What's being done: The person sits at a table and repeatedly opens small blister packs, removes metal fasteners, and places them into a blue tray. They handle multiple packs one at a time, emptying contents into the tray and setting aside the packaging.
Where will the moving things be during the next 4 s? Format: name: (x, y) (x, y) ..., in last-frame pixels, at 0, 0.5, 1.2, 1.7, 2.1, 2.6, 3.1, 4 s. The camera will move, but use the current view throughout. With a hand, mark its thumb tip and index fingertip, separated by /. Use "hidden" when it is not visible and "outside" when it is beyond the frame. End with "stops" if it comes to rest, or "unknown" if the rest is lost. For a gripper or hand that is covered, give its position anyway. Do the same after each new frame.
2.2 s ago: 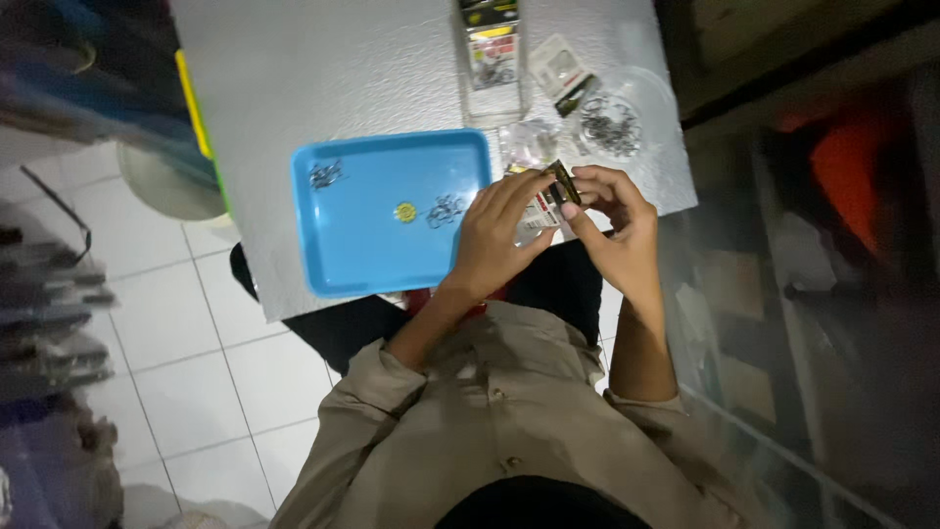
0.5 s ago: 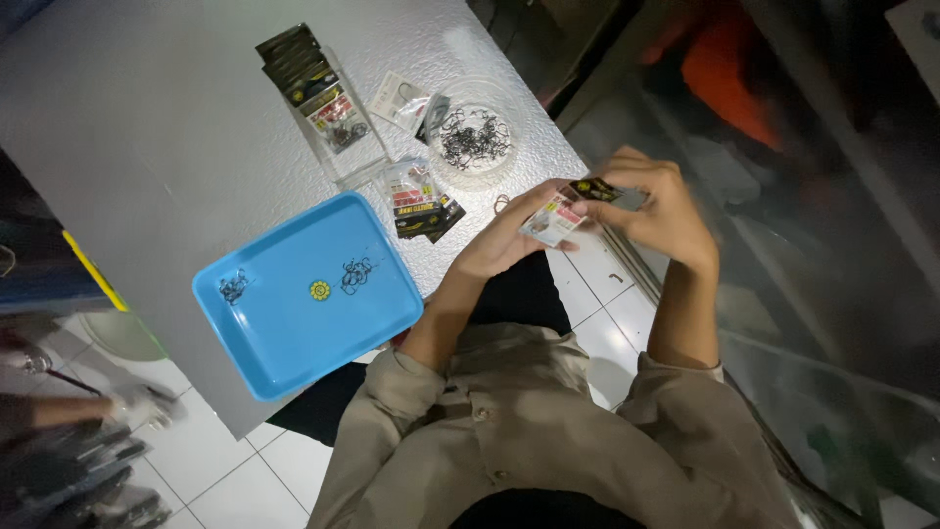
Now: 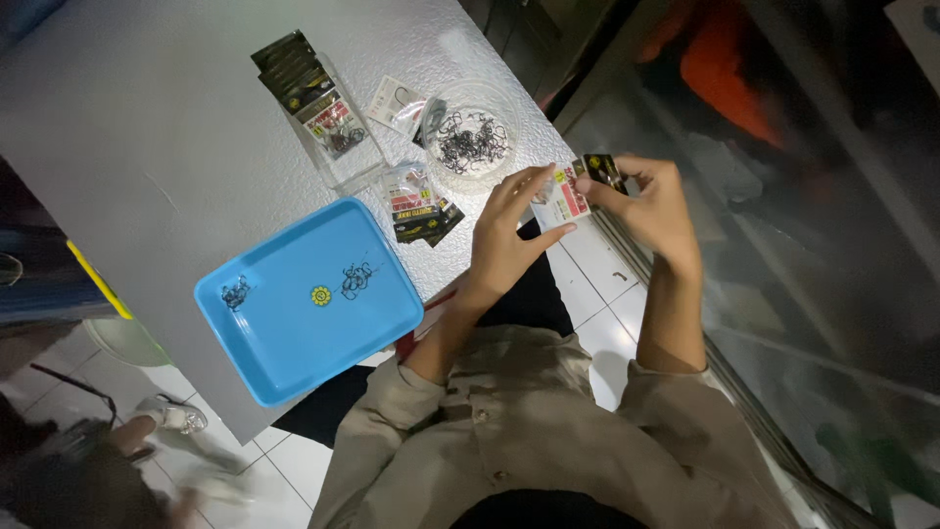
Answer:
clear fish hook packet with black header: (573, 193) (556, 198) (497, 220) (360, 299) (292, 343) (297, 342) (311, 337) (336, 329)
left hand: (574, 225)/(552, 162) (564, 231)/(545, 163) (521, 239)/(493, 182) (394, 303)/(350, 260) (329, 335)/(265, 331) (334, 330)/(275, 332) (347, 327)/(287, 326) (363, 323)/(311, 316)
right hand: (576, 183)/(586, 190) (558, 190)/(566, 191) (514, 207)/(500, 205) (385, 302)/(348, 304) (378, 291)/(360, 289) (373, 278)/(366, 280) (351, 289)/(342, 288) (327, 324)/(321, 315)

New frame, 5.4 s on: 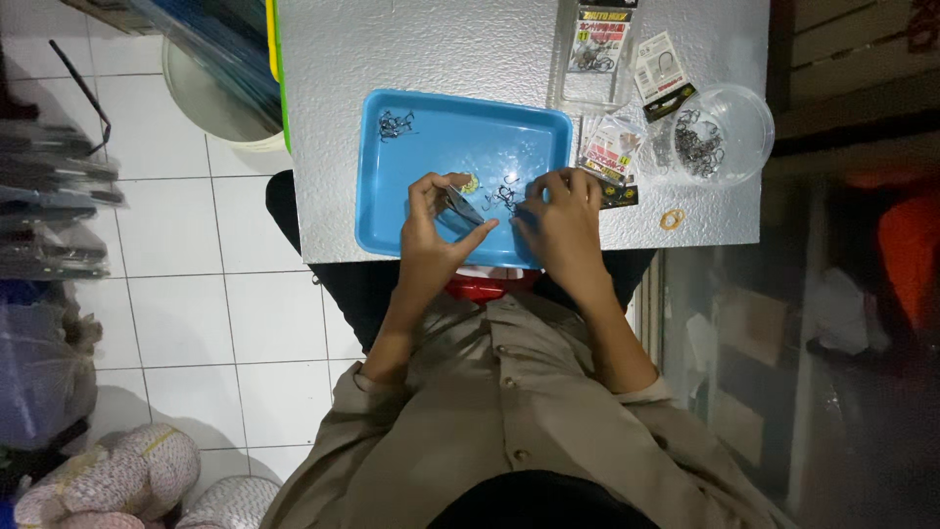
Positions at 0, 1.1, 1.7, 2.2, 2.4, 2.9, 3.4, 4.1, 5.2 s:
clear fish hook packet with black header: (460, 207) (461, 207) (461, 205) (490, 214) (490, 216) (498, 224) (500, 220) (441, 193) (444, 199)
left hand: (496, 222)/(447, 184) (494, 223)/(444, 184) (495, 222)/(444, 182) (517, 227)/(477, 188) (516, 229)/(479, 191) (523, 230)/(493, 198) (519, 226)/(495, 195) (482, 215)/(425, 174) (480, 216)/(424, 180)
right hand: (519, 222)/(523, 212) (524, 204)/(527, 204) (527, 197)/(529, 193) (509, 217)/(512, 213) (510, 216)/(513, 212) (513, 220)/(519, 219) (511, 222)/(517, 220) (505, 230)/(504, 224) (509, 218)/(509, 207)

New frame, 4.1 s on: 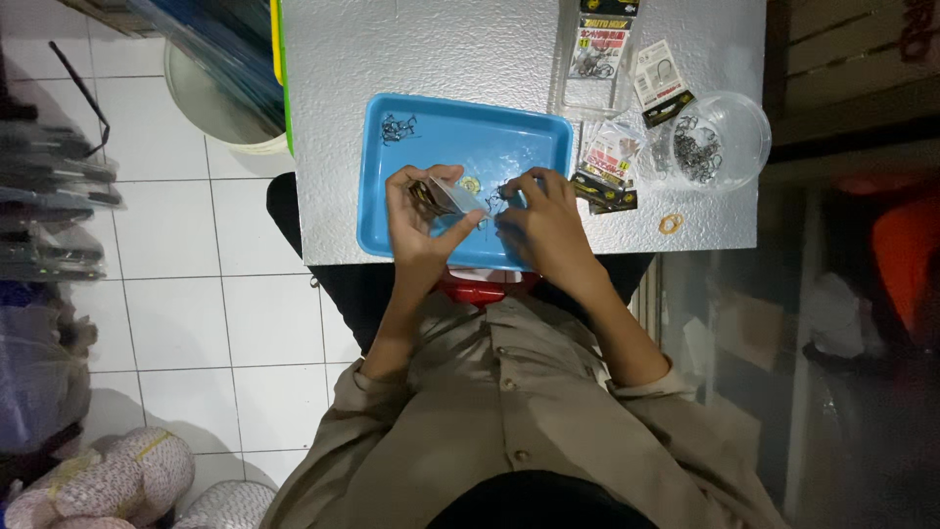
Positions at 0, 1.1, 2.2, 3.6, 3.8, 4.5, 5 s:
clear fish hook packet with black header: (442, 197) (445, 203) (459, 207) (500, 228) (501, 227) (431, 195) (429, 201)
left hand: (483, 219)/(426, 177) (481, 219)/(425, 184) (493, 225)/(439, 189) (519, 235)/(498, 207) (513, 235)/(497, 205) (428, 200)/(411, 173) (450, 223)/(404, 177)
right hand: (504, 233)/(503, 227) (508, 222)/(508, 211) (523, 213)/(523, 213) (510, 226)/(520, 223) (507, 231)/(517, 229) (511, 224)/(508, 222) (482, 209)/(483, 211)

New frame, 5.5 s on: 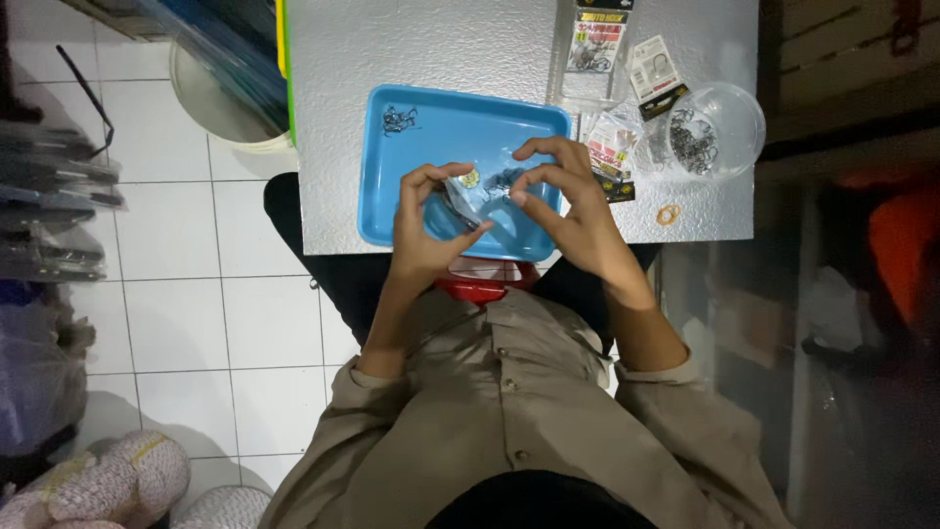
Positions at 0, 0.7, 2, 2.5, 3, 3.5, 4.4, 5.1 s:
clear fish hook packet with black header: (460, 201) (481, 203) (495, 182) (505, 189) stops
left hand: (492, 226)/(442, 179) (499, 221)/(475, 183) (505, 225)/(445, 139) (503, 237)/(459, 159) (494, 225)/(466, 165) (503, 232)/(473, 168) (498, 230)/(478, 219) (494, 230)/(467, 203)
right hand: (513, 196)/(513, 192) (494, 214)/(498, 211) (520, 185)/(522, 179) (536, 188)/(538, 187) (528, 190)/(532, 188) (528, 183)/(528, 178) stops

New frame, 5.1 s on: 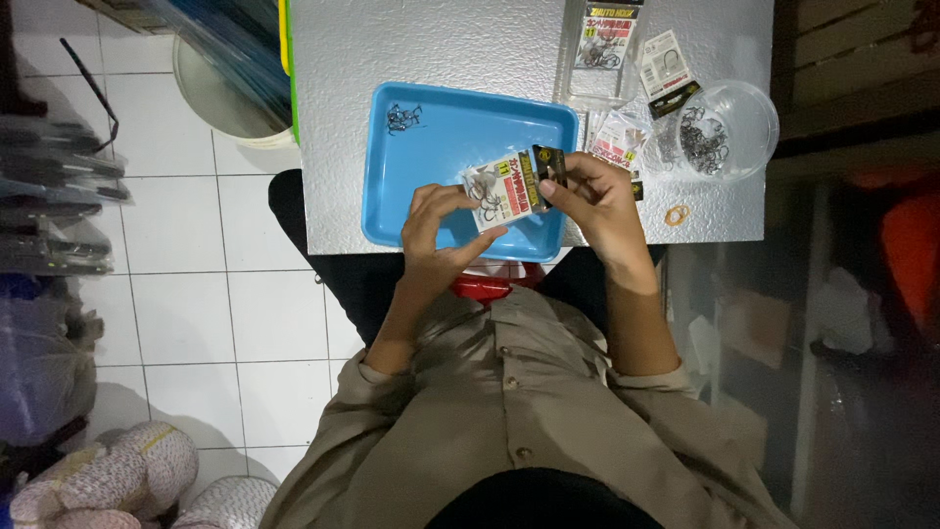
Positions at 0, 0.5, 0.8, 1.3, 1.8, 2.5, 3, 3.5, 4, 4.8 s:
clear fish hook packet with black header: (513, 187) (501, 186) (489, 197) (484, 218) (458, 216) (448, 212) (464, 207) stops
left hand: (501, 230)/(474, 202) (503, 214)/(488, 161) (500, 232)/(481, 158) (488, 258)/(493, 194) (484, 262)/(469, 190) (479, 251)/(452, 185) (488, 230)/(453, 171) (496, 227)/(461, 173) (498, 227)/(465, 175) (499, 226)/(475, 167)
right hand: (536, 188)/(538, 178) (499, 191)/(504, 179) (523, 195)/(492, 197) (490, 237)/(484, 231) (541, 196)/(535, 183) (531, 183)/(536, 179) (538, 190)/(543, 189) (531, 200)/(541, 197) (553, 178)/(531, 175) (561, 154)/(550, 143)

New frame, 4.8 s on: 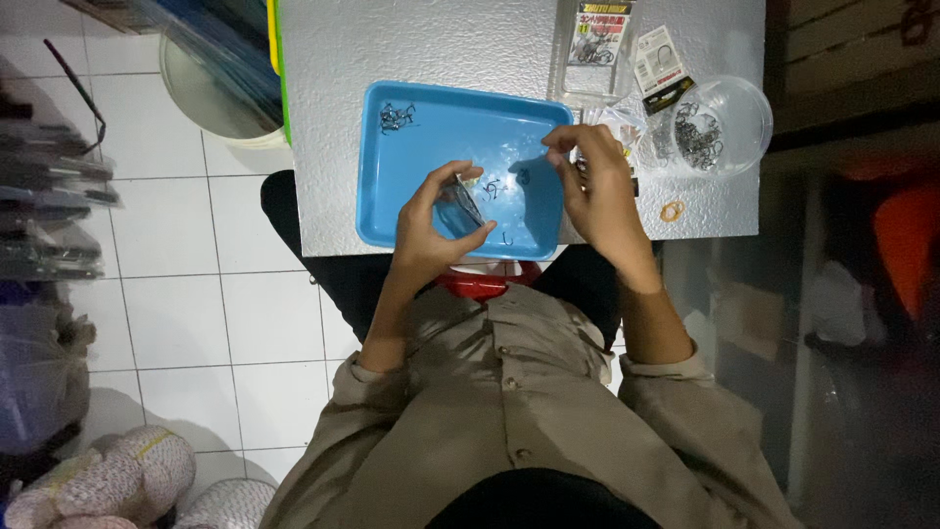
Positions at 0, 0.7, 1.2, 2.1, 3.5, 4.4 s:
clear fish hook packet with black header: (463, 203) (481, 205) (494, 212) (497, 215) (493, 207) (434, 195)
small black fish hook: (545, 154) (536, 167) (518, 177) (518, 178) hidden hidden
left hand: (493, 227)/(468, 168) (510, 228)/(472, 183) (523, 230)/(486, 189) (525, 235)/(487, 193) (512, 233)/(485, 172) (469, 217)/(414, 155)
right hand: (554, 153)/(543, 143) (542, 161)/(545, 144) (533, 179)/(540, 162) (530, 187)/(527, 169) (507, 195)/(506, 195) (530, 177)/(529, 172)

